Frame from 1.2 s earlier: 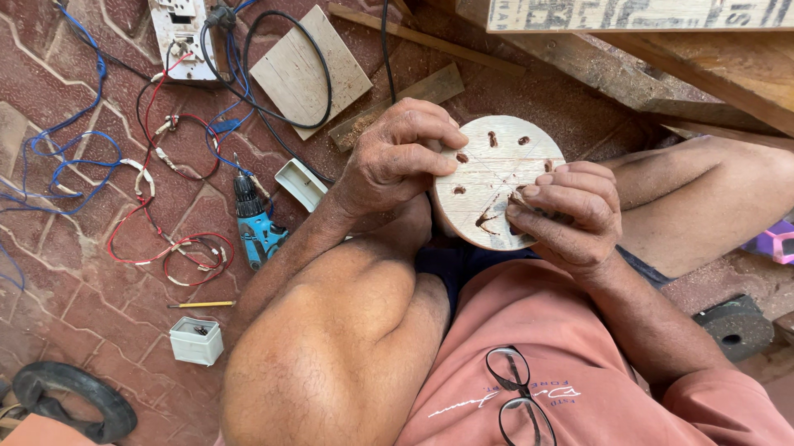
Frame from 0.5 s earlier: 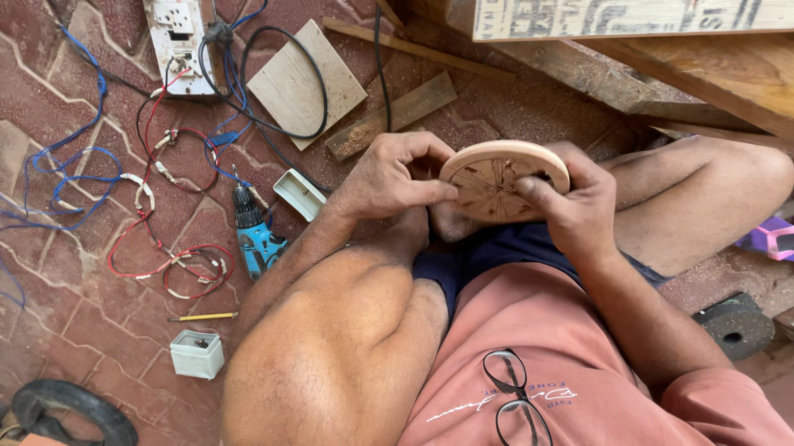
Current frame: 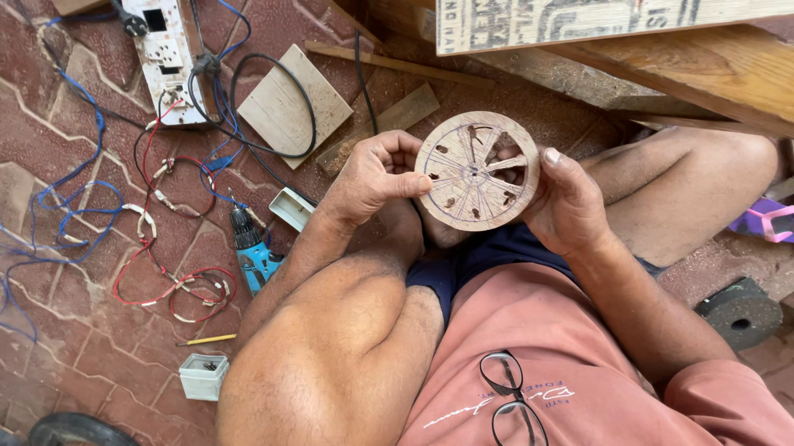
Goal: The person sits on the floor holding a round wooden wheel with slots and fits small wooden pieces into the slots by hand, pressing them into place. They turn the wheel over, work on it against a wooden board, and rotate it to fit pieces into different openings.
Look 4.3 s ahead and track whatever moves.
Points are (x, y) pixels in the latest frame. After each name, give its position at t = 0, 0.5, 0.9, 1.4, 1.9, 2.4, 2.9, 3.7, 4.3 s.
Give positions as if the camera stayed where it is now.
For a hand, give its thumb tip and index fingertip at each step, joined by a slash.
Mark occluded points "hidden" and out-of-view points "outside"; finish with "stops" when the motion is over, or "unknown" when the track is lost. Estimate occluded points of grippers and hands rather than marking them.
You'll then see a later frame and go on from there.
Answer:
round slotted wooden wheel: (478, 171) (480, 168) (498, 163) (505, 173) (506, 168) (505, 177) (501, 158) (498, 155) (494, 151)
left hand: (428, 184)/(431, 154) (434, 180)/(438, 155) (458, 184)/(467, 151) (465, 206)/(479, 172) (471, 201)/(484, 169) (469, 183)/(480, 159) (466, 171)/(471, 149) (462, 171)/(466, 148) (457, 169)/(460, 144)
right hand: (549, 152)/(505, 155) (554, 156)/(499, 149) (566, 135)/(514, 144) (571, 128)/(517, 153) (584, 134)/(512, 153) (578, 131)/(505, 154) (556, 146)/(527, 132) (535, 153)/(526, 141) (540, 154)/(535, 144)

